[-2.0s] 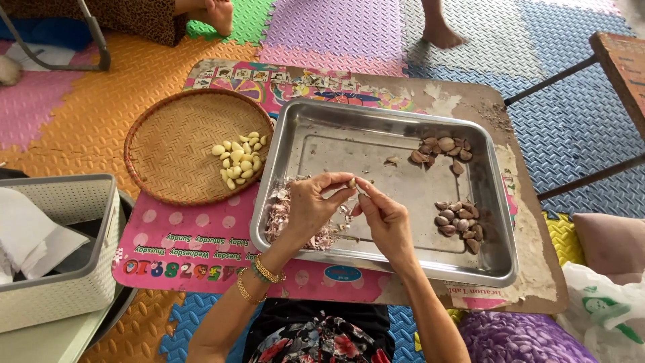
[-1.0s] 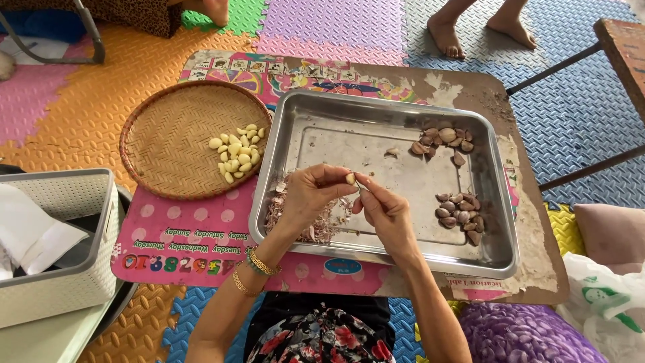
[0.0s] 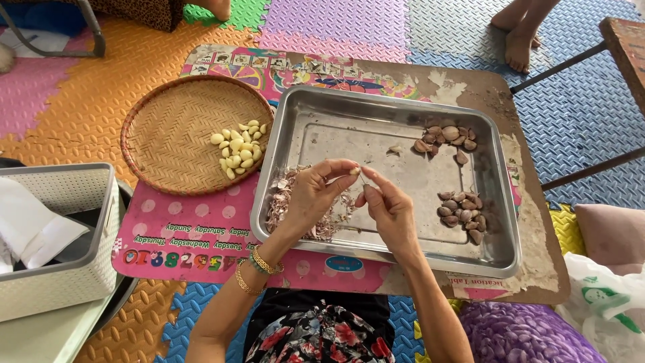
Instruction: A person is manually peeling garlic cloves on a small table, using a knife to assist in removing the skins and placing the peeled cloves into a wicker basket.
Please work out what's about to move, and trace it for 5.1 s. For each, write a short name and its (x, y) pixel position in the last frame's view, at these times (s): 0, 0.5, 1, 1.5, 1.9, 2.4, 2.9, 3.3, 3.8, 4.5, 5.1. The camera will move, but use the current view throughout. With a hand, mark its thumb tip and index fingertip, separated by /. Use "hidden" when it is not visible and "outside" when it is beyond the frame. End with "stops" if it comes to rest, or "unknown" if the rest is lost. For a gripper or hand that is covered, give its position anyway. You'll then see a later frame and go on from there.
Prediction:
left hand: (355, 180)/(354, 165) (355, 182)/(353, 167) (356, 183)/(354, 169) (354, 183)/(349, 172) (354, 185)/(348, 173) (352, 183)/(344, 174) (351, 178)/(350, 160) (352, 183)/(345, 166) (354, 184)/(348, 175) (355, 176)/(350, 173) (357, 174)/(352, 168)
right hand: (370, 190)/(365, 168) (372, 190)/(366, 168) (370, 191)/(363, 170) (368, 194)/(360, 172) (364, 195)/(355, 173) (358, 189)/(351, 172) (367, 187)/(359, 168) (365, 190)/(358, 170) (365, 193)/(356, 172) (364, 186)/(355, 167) (365, 180)/(357, 165)

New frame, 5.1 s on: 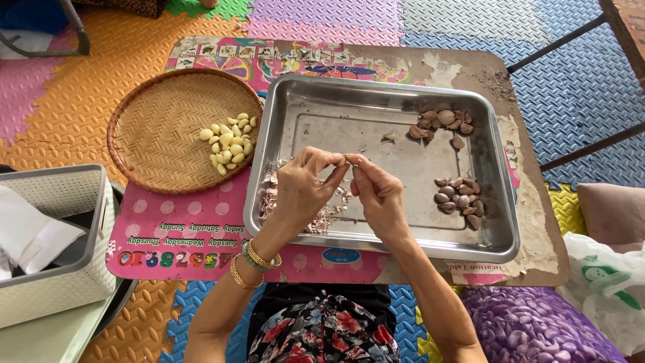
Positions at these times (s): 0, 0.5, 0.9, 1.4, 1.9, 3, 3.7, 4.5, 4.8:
small knife with dark handle: (355, 168) (357, 166) (359, 171) (372, 172) (356, 171) stops
left hand: (347, 166)/(342, 159) (345, 164)/(342, 153) (349, 161)/(340, 148) (334, 157)/(330, 143) (347, 172)/(341, 152) (346, 172)/(340, 154) (346, 171)/(337, 156) stops
right hand: (356, 171)/(347, 156) (361, 170)/(353, 156) (363, 166)/(355, 152) (379, 165)/(370, 150) (361, 176)/(354, 152) (361, 176)/(352, 152) (353, 174)/(348, 154) (356, 181)/(350, 156) (357, 179)/(350, 155)

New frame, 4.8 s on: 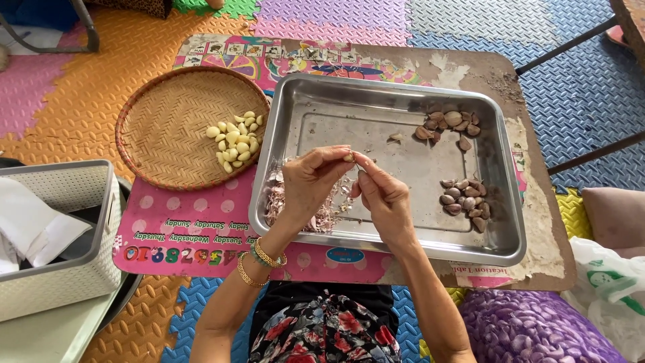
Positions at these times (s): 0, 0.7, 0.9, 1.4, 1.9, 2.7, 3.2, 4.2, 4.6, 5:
garlic clove: (349, 157) (350, 155) (350, 157) (348, 154) (333, 152) (344, 162) (344, 159) (335, 153) (342, 160) (343, 164)
left hand: (353, 165)/(347, 152) (352, 161)/(350, 154) (351, 161)/(350, 155) (350, 160)/(349, 150) (336, 160)/(333, 144) (348, 169)/(343, 156) (346, 165)/(341, 153) (325, 155)/(330, 141) (338, 169)/(335, 151) (343, 177)/(342, 157)
right hand: (363, 179)/(356, 155) (362, 169)/(354, 152) (361, 170)/(353, 153) (366, 165)/(358, 152) (372, 163)/(369, 153) (359, 171)/(349, 156) (364, 168)/(358, 152) (371, 168)/(365, 153) (368, 174)/(364, 155) (363, 185)/(355, 164)

